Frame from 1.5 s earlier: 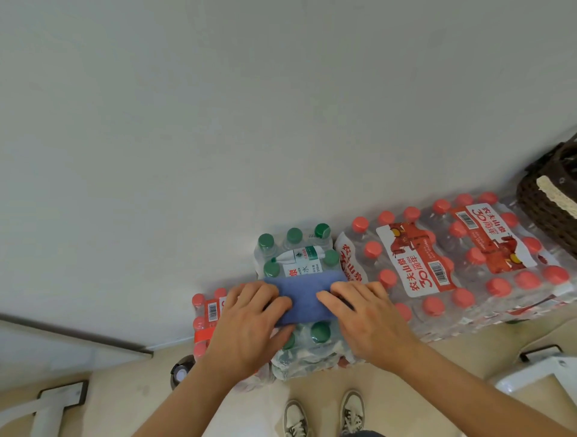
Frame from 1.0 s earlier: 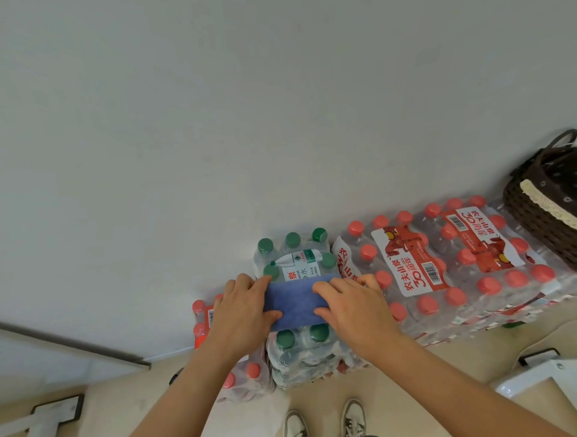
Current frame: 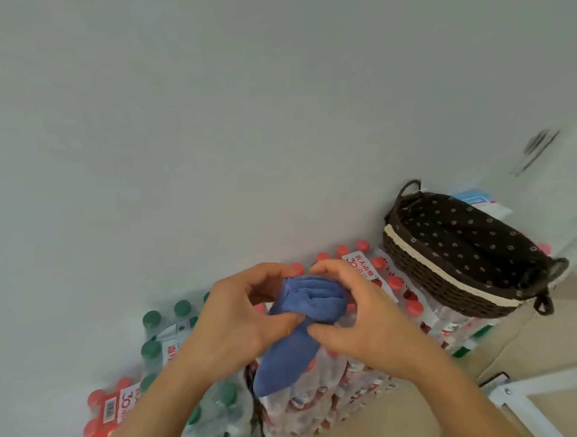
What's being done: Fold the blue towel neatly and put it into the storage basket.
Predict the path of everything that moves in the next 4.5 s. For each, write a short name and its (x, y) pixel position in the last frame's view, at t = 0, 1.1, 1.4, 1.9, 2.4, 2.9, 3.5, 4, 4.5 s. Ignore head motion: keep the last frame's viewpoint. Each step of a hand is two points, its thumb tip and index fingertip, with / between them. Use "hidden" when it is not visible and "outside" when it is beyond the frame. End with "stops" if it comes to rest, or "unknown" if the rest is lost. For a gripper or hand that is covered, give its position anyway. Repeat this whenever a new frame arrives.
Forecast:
blue towel: (305, 315) (458, 232) (436, 236) (433, 235) (418, 227) (428, 227) (429, 226) (436, 229) hidden
left hand: (305, 323)/(307, 273) (444, 215)/(450, 212) (419, 226)/(424, 219) (415, 220)/(414, 215) (417, 231)/(413, 226) (424, 230)/(420, 225) (430, 230)/(424, 223) (427, 228)/(424, 230) (195, 424)/(219, 384)
right hand: (308, 327)/(307, 272) (485, 210)/(480, 205) (452, 215)/(448, 210) (451, 217)/(446, 212) (446, 238)/(441, 229) (443, 219)/(435, 216) (443, 224)/(430, 219) (433, 207)/(416, 199) (236, 373)/(213, 367)

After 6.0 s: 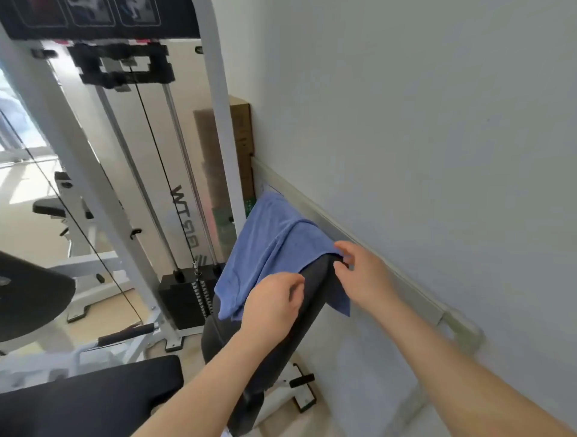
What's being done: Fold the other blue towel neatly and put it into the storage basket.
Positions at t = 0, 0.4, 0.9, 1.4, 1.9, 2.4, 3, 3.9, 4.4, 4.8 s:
blue towel: (270, 248) (274, 256) (322, 291) outside hidden hidden hidden hidden hidden hidden
left hand: (296, 281)/(298, 290) (301, 261)/(297, 270) (310, 255)/(313, 261) outside unknown
right hand: (337, 260)/(331, 246) (341, 262)/(336, 259) (345, 268)/(346, 276) outside unknown

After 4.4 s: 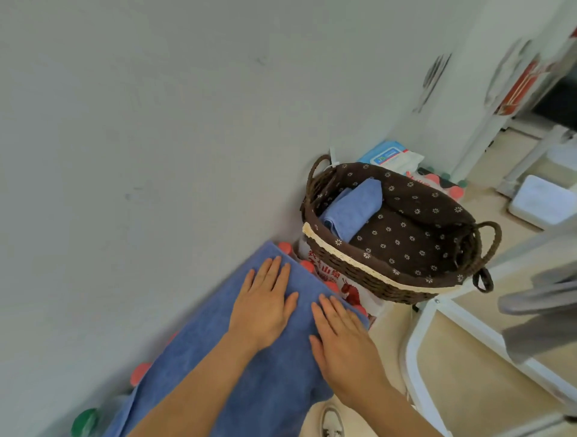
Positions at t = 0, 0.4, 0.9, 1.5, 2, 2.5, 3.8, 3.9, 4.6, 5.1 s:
blue towel: (352, 210) (352, 210) (359, 208) (366, 222) stops
blue towel: (257, 374) (268, 357) (339, 293) (339, 293) (293, 340) (285, 348) outside outside outside outside
left hand: (294, 293)/(285, 262) (302, 276)/(292, 247) (345, 215)/(345, 224) (303, 223)/(313, 213) (278, 257)/(280, 247) (286, 251)/(283, 237) outside outside outside outside
right hand: (315, 329)/(318, 311) (320, 337)/(325, 318) (368, 192)/(361, 191) (322, 218)/(303, 206) (303, 289)/(293, 275) (301, 290)/(290, 253) (133, 383)/(125, 373) (106, 431)/(96, 405) outside outside

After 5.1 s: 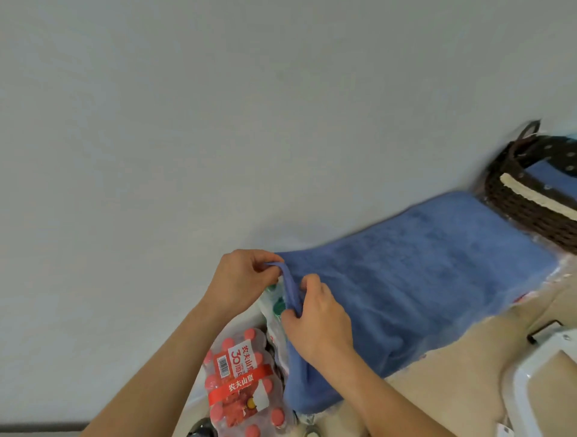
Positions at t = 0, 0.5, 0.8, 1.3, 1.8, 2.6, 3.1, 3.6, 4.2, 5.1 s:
blue towel: (410, 284) (465, 287) (500, 297) (514, 302) (524, 280) (497, 242) (483, 238) (513, 211) (536, 203) (518, 220)
left hand: (272, 270)/(284, 266) (341, 232)/(322, 242) (387, 242)/(353, 244) (394, 238)/(365, 243) (423, 192)/(394, 202) (463, 194)/(458, 193) (460, 204)/(464, 207) (468, 184)/(481, 178) (483, 178)/(496, 170) (400, 217)/(381, 233)
right hand: (289, 300)/(301, 289) (368, 324)/(382, 279) (376, 252)/(383, 250) (377, 269)/(381, 275) (508, 322)/(502, 312) (544, 248)/(542, 238) (469, 198)/(464, 191) (477, 182)/(476, 173) (495, 174)/(494, 166) (512, 159)/(512, 154)

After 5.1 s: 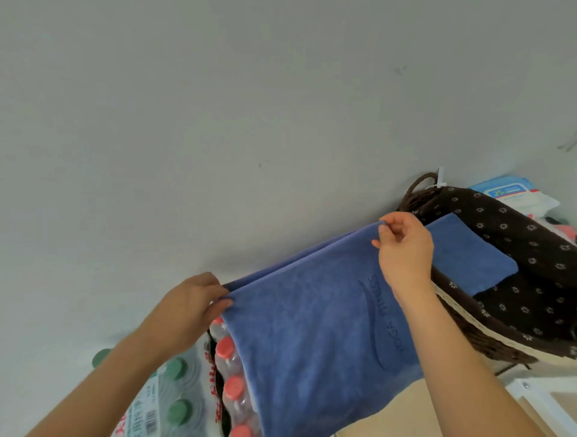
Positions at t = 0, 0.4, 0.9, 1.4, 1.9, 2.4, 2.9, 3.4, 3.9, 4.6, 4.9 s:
blue towel: (325, 333) (305, 381) outside (282, 381) (271, 393) (287, 374) (263, 389) (269, 370) (273, 394) (277, 387) (271, 361)
left hand: (231, 299)/(225, 310) (182, 352)/(170, 363) outside outside outside outside outside outside (175, 423)/(172, 436) (171, 387)/(172, 398) (169, 346)/(167, 352)
right hand: (384, 225)/(381, 220) (414, 243)/(409, 236) (462, 216)/(448, 209) (212, 295)/(208, 299) (273, 312)/(259, 298) (314, 288)/(315, 263) outside/(219, 425) (320, 410)/(319, 401) outside (375, 339)/(369, 339) (344, 291)/(348, 304)

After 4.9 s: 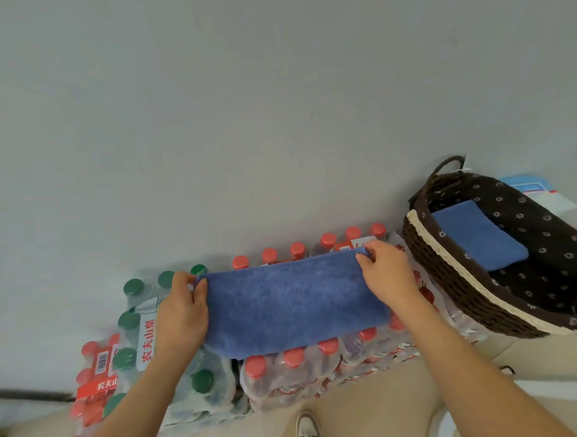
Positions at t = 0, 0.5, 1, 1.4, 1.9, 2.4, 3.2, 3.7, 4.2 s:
blue towel: (290, 304) (288, 302) (295, 303) (297, 300) (306, 279) (307, 280) (304, 310) (302, 302) (302, 300)
left hand: (200, 278)/(197, 283) (212, 282)/(204, 289) (256, 278)/(257, 266) (257, 276)/(264, 260) (261, 274)/(255, 269) (244, 348)/(254, 341) (236, 330)/(233, 321) (250, 314)/(259, 317) (243, 353)/(254, 340)
right hand: (363, 253)/(366, 264) (351, 252)/(350, 243) (345, 254)/(339, 255) (344, 255)/(333, 246) (355, 230)/(347, 224) (393, 266)/(382, 264) (280, 346)/(275, 320) (232, 366)/(258, 341) (261, 355)/(264, 356)

